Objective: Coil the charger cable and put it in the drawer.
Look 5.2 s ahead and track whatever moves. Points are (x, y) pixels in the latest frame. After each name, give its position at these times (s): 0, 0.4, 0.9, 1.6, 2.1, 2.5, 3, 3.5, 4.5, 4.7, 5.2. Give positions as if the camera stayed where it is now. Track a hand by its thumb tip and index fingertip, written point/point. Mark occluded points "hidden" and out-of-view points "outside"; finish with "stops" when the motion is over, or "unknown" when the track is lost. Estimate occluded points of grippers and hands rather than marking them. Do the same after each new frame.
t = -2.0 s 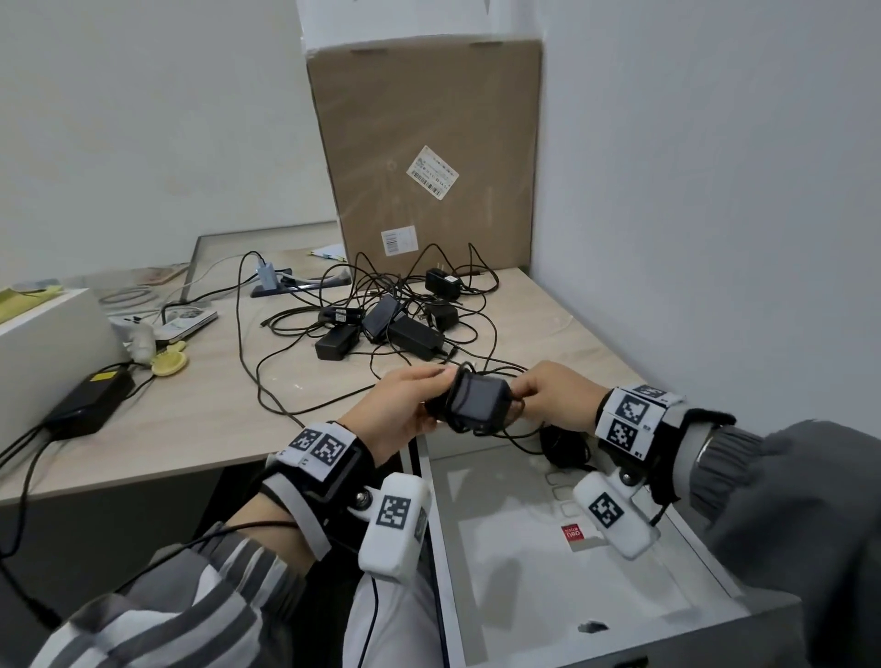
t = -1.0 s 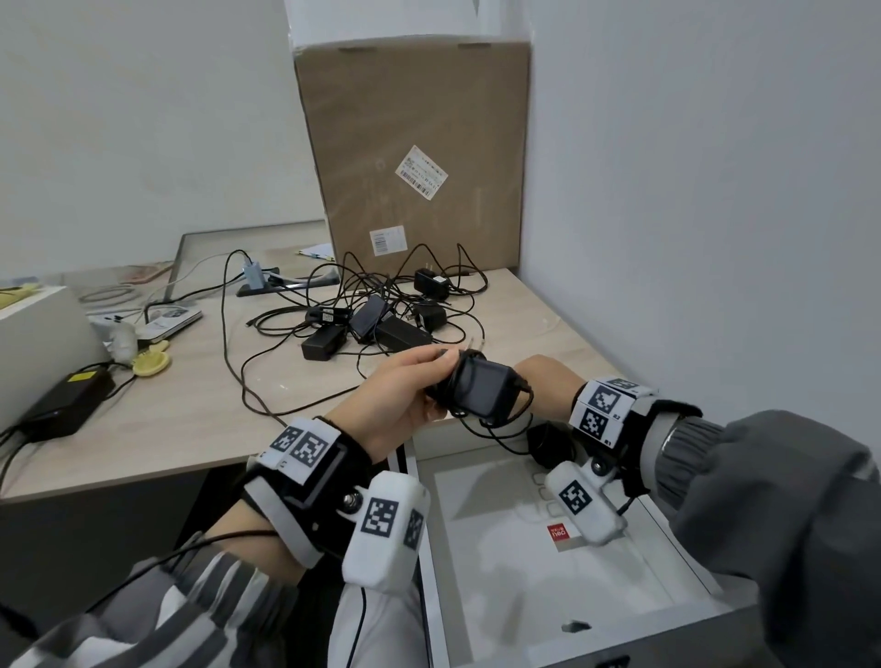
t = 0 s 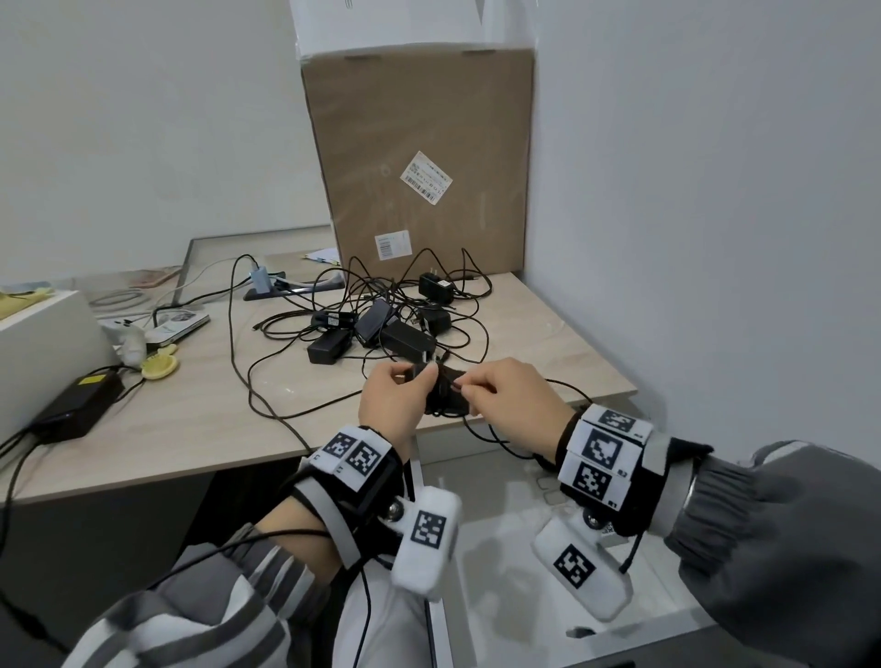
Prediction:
square black charger with cable: (443, 391) (454, 367) (461, 423) (453, 415) (474, 439) (474, 436) (486, 423) (513, 400) (513, 498) (515, 517) (490, 504)
left hand: (434, 359)/(421, 367) (427, 346)/(444, 358) (458, 386)/(444, 387) (443, 381)/(436, 393) (475, 401)/(470, 411) (478, 403)/(464, 403) (489, 395)/(489, 407) (497, 388)/(502, 407) (518, 482)/(508, 491) (512, 502)/(510, 514) (493, 489)/(483, 513)
right hand: (464, 387)/(455, 405) (471, 402)/(482, 422) (469, 377)/(468, 395) (474, 391)/(469, 406) (494, 404)/(499, 418) (491, 410)/(500, 432) (482, 428)/(491, 416) (505, 390)/(498, 417) (581, 476)/(588, 504) (610, 506)/(617, 517) (604, 499)/(610, 513)

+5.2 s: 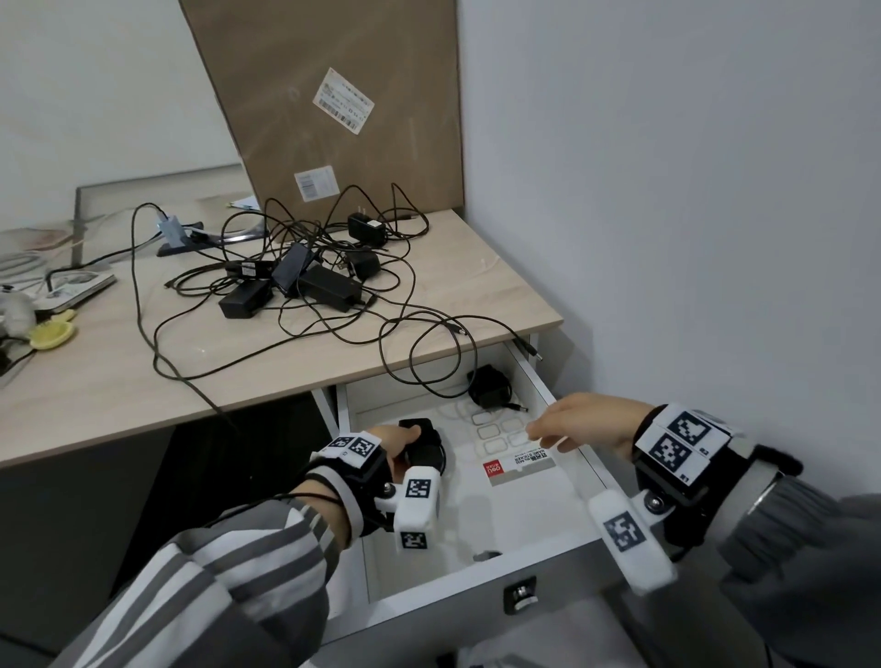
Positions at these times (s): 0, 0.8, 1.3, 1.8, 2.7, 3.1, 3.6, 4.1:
square black charger with cable: (424, 445) (403, 417) (394, 414) stops
long black power adapter with cable: (330, 287) (330, 287) (330, 287) (330, 287) (340, 287) (255, 163) (246, 115) (198, 200)
left hand: (424, 430)/(416, 454) (378, 395)/(378, 397) (387, 380)/(396, 385) (325, 309)/(336, 302) (346, 300)/(337, 283) (262, 147)/(259, 164) (249, 84)/(263, 113) (211, 161)/(214, 174)
right hand: (521, 429)/(530, 442) (500, 411)/(504, 422) (447, 340)/(461, 309) (463, 307)/(466, 318) (496, 259)/(497, 264) (437, 260)/(460, 246) (315, 214)/(321, 156) (325, 172)/(306, 200)

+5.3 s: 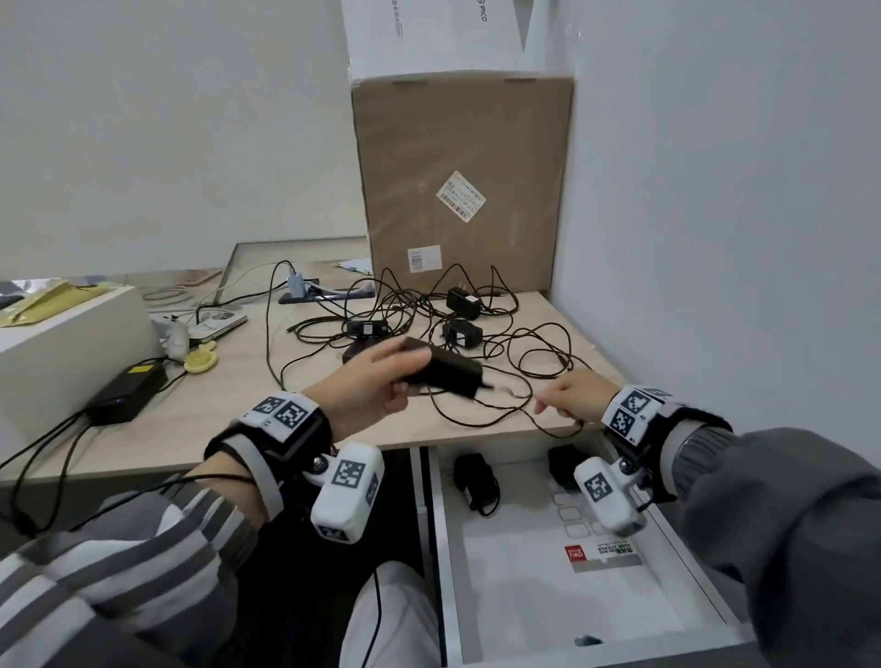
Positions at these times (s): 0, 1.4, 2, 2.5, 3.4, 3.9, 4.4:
long black power adapter with cable: (440, 368) (458, 356) (439, 339) (442, 346) (430, 366) (407, 288) (440, 298)
left hand: (436, 359)/(431, 353) (440, 349)/(451, 370) (411, 329)/(443, 351) (409, 334)/(446, 348) (438, 345)/(422, 366) (370, 276)/(403, 295) (438, 269)/(411, 294)
right hand: (535, 394)/(539, 416) (453, 387)/(432, 364) (455, 397)/(452, 416) (457, 399)/(458, 418) (451, 352)/(443, 368) (450, 370)/(439, 382) (439, 258)/(464, 264)

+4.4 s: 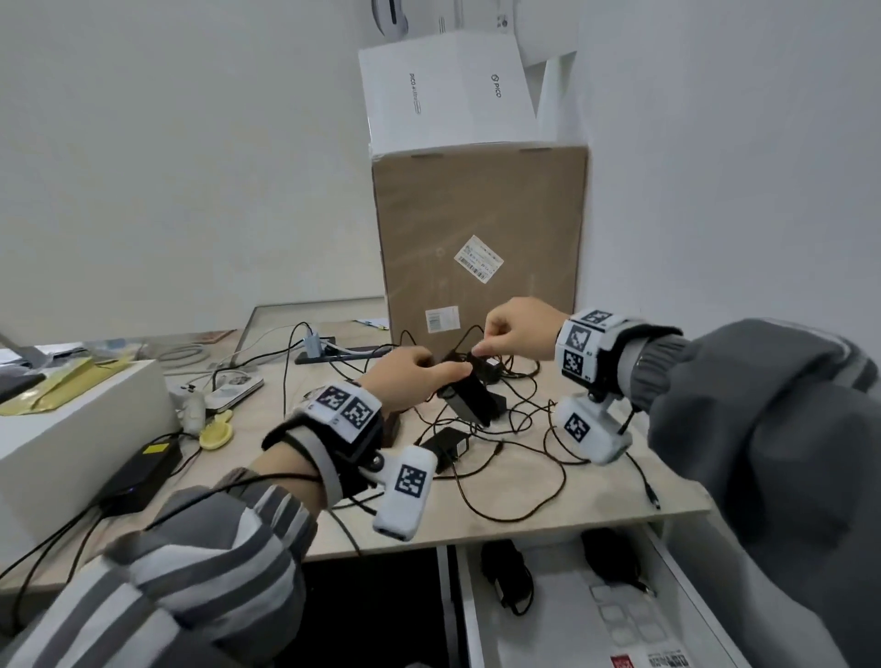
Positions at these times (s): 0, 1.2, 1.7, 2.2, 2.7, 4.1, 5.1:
long black power adapter with cable: (471, 391) (455, 232) (407, 166) (440, 262) (446, 251) (498, 389) (488, 415)
left hand: (469, 361)/(440, 384) (460, 192)/(437, 231) (391, 157)/(408, 197) (445, 240)/(422, 270) (436, 214)/(432, 253) (506, 362)/(475, 389) (478, 383)/(460, 424)
right hand: (469, 349)/(494, 351) (471, 201)/(485, 211) (443, 219)/(434, 232) (452, 235)/(460, 256) (464, 270)/(471, 281) (538, 379)/(529, 390) (548, 436)/(533, 451)

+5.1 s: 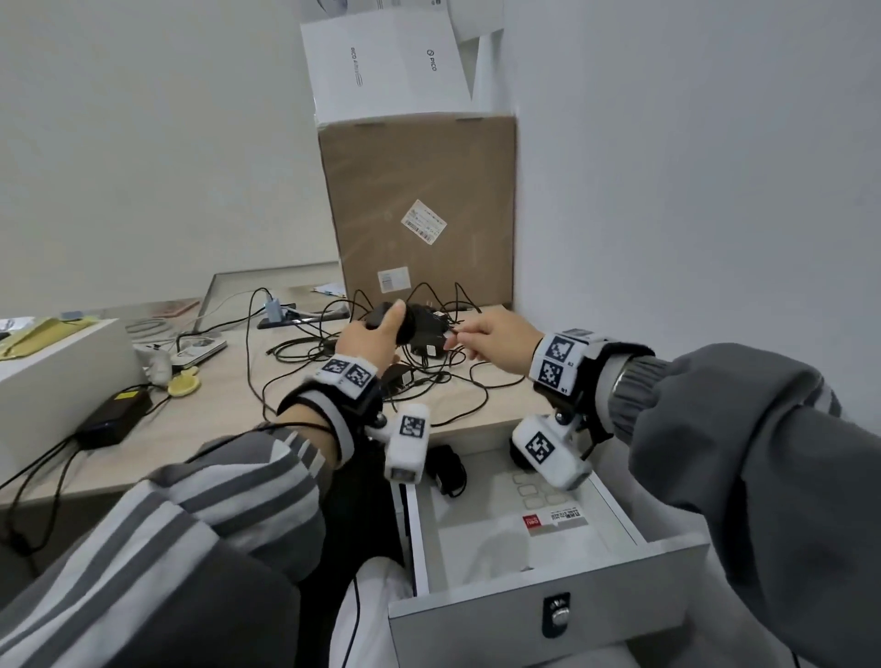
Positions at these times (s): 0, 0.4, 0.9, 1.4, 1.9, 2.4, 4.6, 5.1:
long black power adapter with cable: (413, 326) (454, 363) (471, 403) (471, 415) (490, 426) (495, 438) (496, 461) (497, 457)
left hand: (402, 298)/(393, 337) (435, 326)/(436, 357) (474, 365)/(454, 396) (462, 374)/(455, 403) (482, 416)/(492, 436) (497, 425)/(497, 446) (493, 472)/(491, 468) (495, 458)/(483, 477)
right hand: (456, 333)/(446, 348) (477, 379)/(474, 389) (488, 389)/(473, 395) (458, 412)/(476, 424) (483, 418)/(489, 438) (496, 426)/(489, 457) (566, 575)/(554, 574) (565, 577)/(555, 575)

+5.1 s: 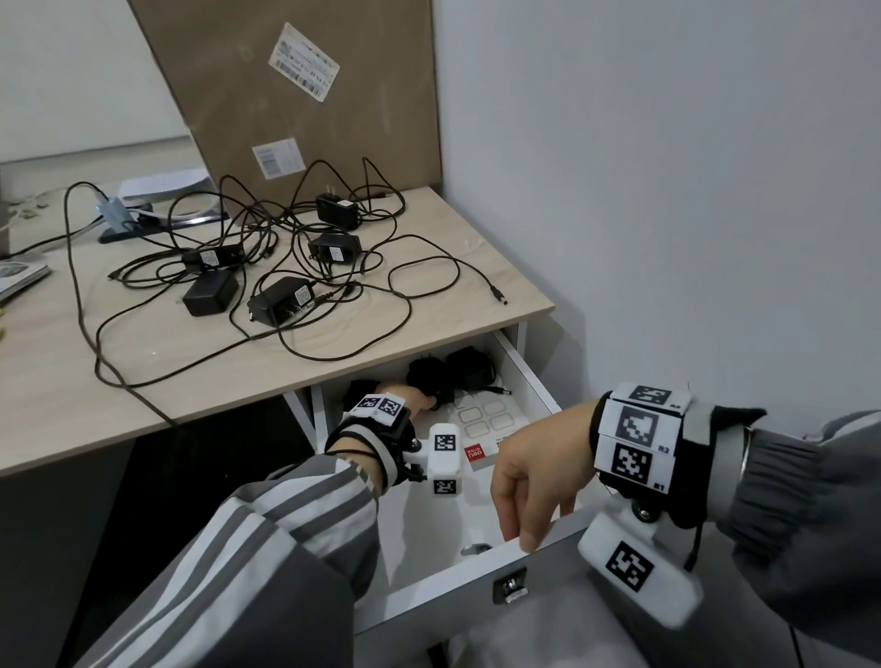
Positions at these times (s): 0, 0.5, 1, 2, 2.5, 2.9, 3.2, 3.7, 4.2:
black wall charger with white label: (282, 300) (282, 300) (282, 300) (255, 251) (146, 122) outside outside (207, 176) (324, 256)
left hand: (428, 381)/(417, 402) (427, 400)/(418, 401) (329, 333)/(343, 328) (269, 264)/(239, 266) (163, 158)/(131, 116) (146, 40)/outside outside (234, 190)/(220, 172) (299, 257)/(311, 250)
right hand: (514, 544)/(501, 537) (516, 546)/(503, 538) (393, 300)/(400, 306) (329, 305)/(315, 288) (277, 153)/(275, 138) (214, 127)/(211, 117) (269, 59)/(253, 82) (332, 154)/(329, 185) (416, 302)/(414, 321)

